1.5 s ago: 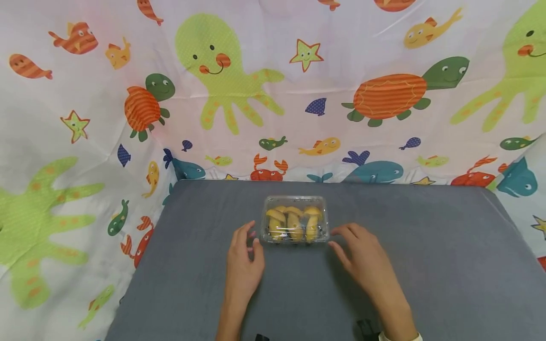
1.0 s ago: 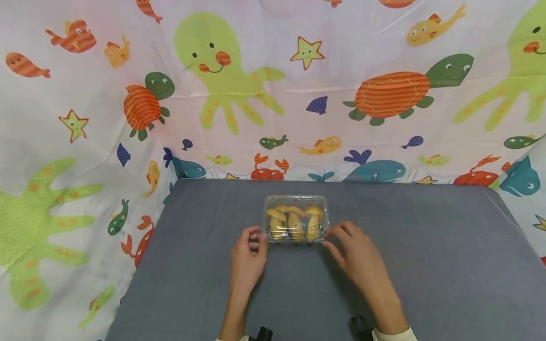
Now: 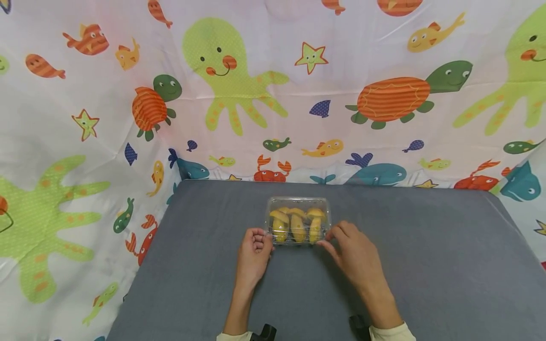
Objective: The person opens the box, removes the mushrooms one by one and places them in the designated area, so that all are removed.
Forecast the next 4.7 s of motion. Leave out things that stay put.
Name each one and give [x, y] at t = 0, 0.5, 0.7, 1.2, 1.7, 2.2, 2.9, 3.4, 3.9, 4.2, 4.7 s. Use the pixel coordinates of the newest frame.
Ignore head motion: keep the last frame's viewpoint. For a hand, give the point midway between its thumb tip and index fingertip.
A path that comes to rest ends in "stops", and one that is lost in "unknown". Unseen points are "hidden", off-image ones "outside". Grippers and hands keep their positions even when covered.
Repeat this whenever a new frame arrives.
right hand: [324, 242] [327, 239] [330, 233] [335, 217] [336, 199] [334, 186] [331, 185] [331, 188] stops

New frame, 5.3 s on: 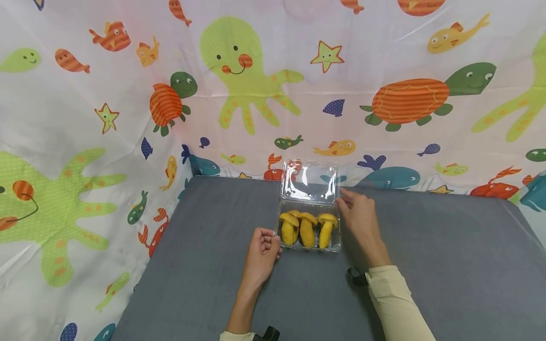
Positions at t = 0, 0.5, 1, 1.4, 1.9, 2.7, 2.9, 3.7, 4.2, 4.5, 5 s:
yellow mushroom: [326, 230] [326, 230] [326, 230] [326, 230] [326, 230] [326, 230] [326, 230] [325, 235] [333, 230] [340, 226] [359, 221]
right hand: [340, 193] [340, 198] [340, 201] [340, 203] [342, 200] [332, 220] [333, 223] [333, 224] [341, 216] [350, 211] [367, 206]

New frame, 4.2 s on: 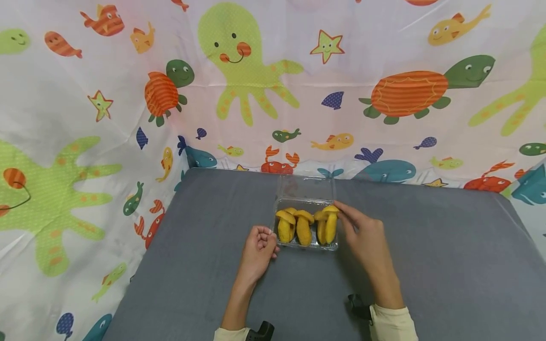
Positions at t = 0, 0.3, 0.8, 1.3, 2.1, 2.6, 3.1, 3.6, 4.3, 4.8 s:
yellow mushroom: [331, 223] [338, 219] [356, 214] [357, 210] [353, 208] stops
right hand: [338, 209] [347, 204] [364, 199] [364, 195] [357, 193] [355, 190] [355, 192] [354, 192] [340, 193] [316, 206]

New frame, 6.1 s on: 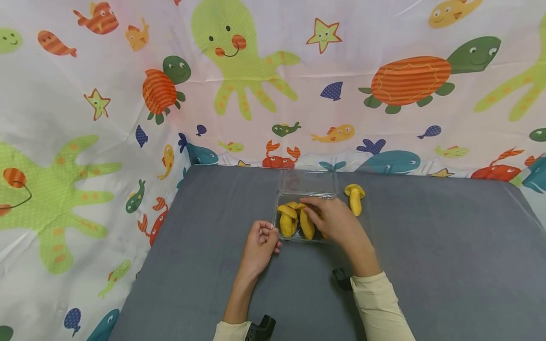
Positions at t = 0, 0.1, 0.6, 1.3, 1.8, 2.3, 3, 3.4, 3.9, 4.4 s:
darker yellow mushroom: [307, 222] [307, 220] [312, 214] [344, 193] [358, 188] [369, 190] [378, 195] [381, 200] stops
right hand: [303, 206] [303, 205] [310, 196] [345, 178] [361, 173] [374, 174] [383, 180] [385, 184] stops

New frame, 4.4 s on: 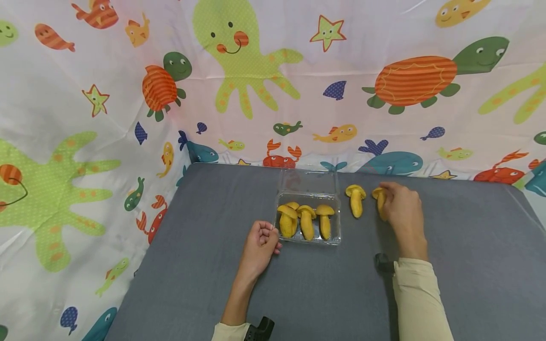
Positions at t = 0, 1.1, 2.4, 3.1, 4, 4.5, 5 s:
yellow mushroom: [286, 221] [286, 221] [286, 221] [286, 221] [289, 221] [293, 219] [298, 216]
right hand: [385, 187] [385, 183] [301, 202] [285, 212] [291, 208] [296, 203] [301, 199]

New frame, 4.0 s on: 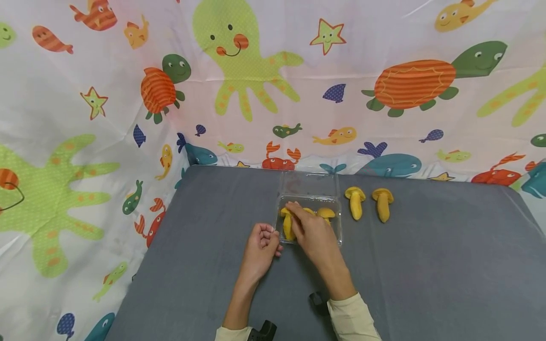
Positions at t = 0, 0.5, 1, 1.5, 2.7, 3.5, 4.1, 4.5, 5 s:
yellow mushroom: [288, 224] [293, 221] [298, 219] [306, 216] [326, 211] [354, 208] [371, 206] [383, 203] [398, 201]
right hand: [291, 211] [296, 206] [301, 202] [308, 199] [329, 193] [362, 191] [379, 190] [391, 185] [405, 183]

